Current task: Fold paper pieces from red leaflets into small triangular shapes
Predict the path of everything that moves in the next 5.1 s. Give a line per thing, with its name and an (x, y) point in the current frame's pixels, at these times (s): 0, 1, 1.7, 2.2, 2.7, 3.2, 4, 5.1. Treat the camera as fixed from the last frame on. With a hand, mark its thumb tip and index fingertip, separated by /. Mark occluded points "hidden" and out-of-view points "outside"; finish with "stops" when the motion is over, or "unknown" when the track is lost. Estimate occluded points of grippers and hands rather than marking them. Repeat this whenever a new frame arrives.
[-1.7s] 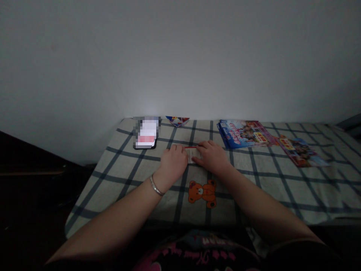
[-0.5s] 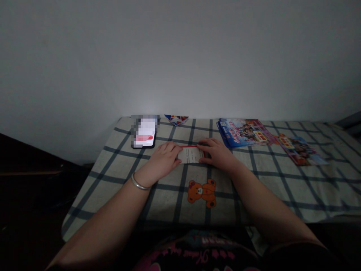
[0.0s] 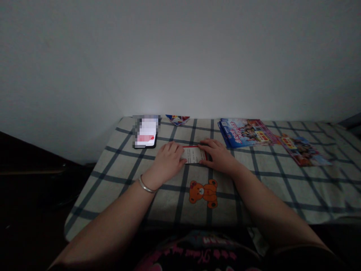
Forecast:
red and white folded leaflet: (193, 155) (193, 155) (193, 155) (192, 155) (192, 153) (196, 148) (194, 148) (192, 148)
left hand: (183, 158)/(182, 152) (181, 159)/(183, 144) (178, 157)/(183, 145) (182, 159)/(182, 146) (180, 148)/(181, 148) (190, 157)/(190, 157) (188, 160)/(190, 152) (179, 148)/(177, 149)
right hand: (200, 162)/(198, 147) (204, 161)/(200, 141) (204, 160)/(200, 143) (203, 160)/(200, 144) (204, 152)/(202, 143) (211, 146)/(206, 143) (206, 149)/(203, 145) (201, 159)/(196, 153)

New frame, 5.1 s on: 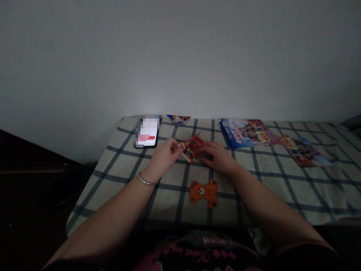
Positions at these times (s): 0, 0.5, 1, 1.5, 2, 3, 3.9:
left hand: (180, 148)/(178, 148) (179, 145)/(175, 146) (178, 148)/(184, 137) (183, 151)/(184, 140) (180, 150)/(182, 141) (188, 155)/(189, 156) (188, 155)/(193, 156)
right hand: (202, 159)/(197, 153) (199, 161)/(193, 157) (199, 161)/(194, 162) (203, 166)/(200, 163) (201, 164)/(193, 158) (201, 153)/(199, 152) (203, 146)/(201, 146)

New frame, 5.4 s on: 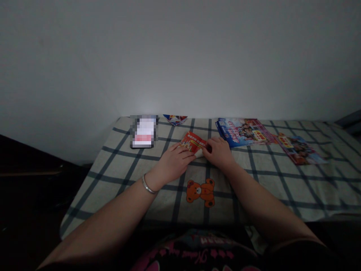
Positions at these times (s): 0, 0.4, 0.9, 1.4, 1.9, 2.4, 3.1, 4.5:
right hand: (204, 148)/(206, 150) (205, 145)/(204, 146) (205, 144)/(204, 144) (204, 145)/(204, 146) (204, 145)/(204, 146) (203, 145)/(203, 147) (202, 145)/(203, 147) (201, 154)/(199, 154)

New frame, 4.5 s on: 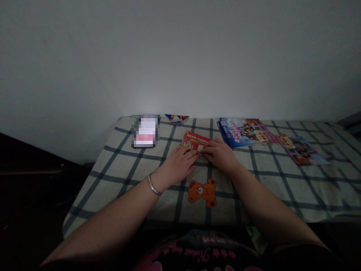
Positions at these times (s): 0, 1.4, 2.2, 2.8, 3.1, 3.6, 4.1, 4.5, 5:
left hand: (195, 166)/(199, 157) (190, 163)/(193, 156) (190, 163)/(194, 157) (192, 161)/(194, 158) (191, 162)/(194, 158) (192, 161)/(192, 160) (188, 160)/(191, 158) (193, 163)/(195, 158) (194, 163)/(198, 155)
right hand: (202, 154)/(200, 154) (203, 151)/(198, 144) (199, 143)/(199, 143) (197, 143)/(198, 143) (198, 143)/(199, 143) (198, 143)/(199, 143) (198, 143)/(198, 142) (198, 143)/(199, 140) (200, 143)/(200, 143)

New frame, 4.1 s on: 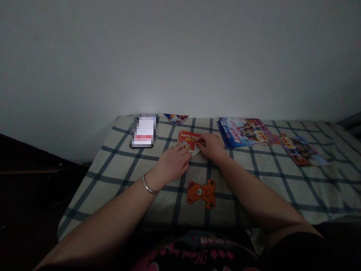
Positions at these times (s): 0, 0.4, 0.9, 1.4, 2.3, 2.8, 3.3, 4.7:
left hand: (187, 161)/(190, 158) (192, 164)/(195, 158) (193, 163)/(198, 155) (193, 162)/(198, 154) (193, 162)/(198, 154) (195, 164)/(197, 155) (191, 164)/(190, 161) (187, 157)/(187, 157)
right hand: (197, 143)/(198, 142) (198, 143)/(198, 140) (199, 143)/(200, 143) (207, 155)/(199, 153) (214, 148)/(209, 144) (213, 149)/(209, 146) (212, 148)/(210, 145) (199, 155)/(199, 155)

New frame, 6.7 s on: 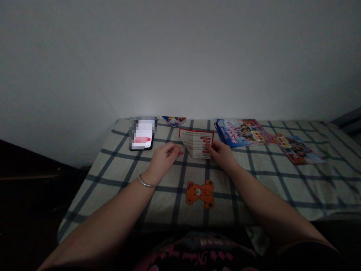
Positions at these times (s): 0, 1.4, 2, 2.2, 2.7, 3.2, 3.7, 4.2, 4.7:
red and white folded leaflet: (197, 144) (191, 149) (191, 149) (191, 149) (193, 150) stops
left hand: (179, 147)/(180, 154) (185, 158)/(186, 149) (186, 158)/(191, 151) (185, 158)/(191, 152) (191, 165)/(192, 165) stops
right hand: (206, 147)/(204, 147) (207, 154)/(201, 152) (203, 158)/(198, 158) (200, 161)/(196, 159) (206, 155)/(202, 154) (206, 155)/(203, 156) (203, 153)/(202, 154) (200, 151)/(202, 152) (200, 150)/(202, 152)

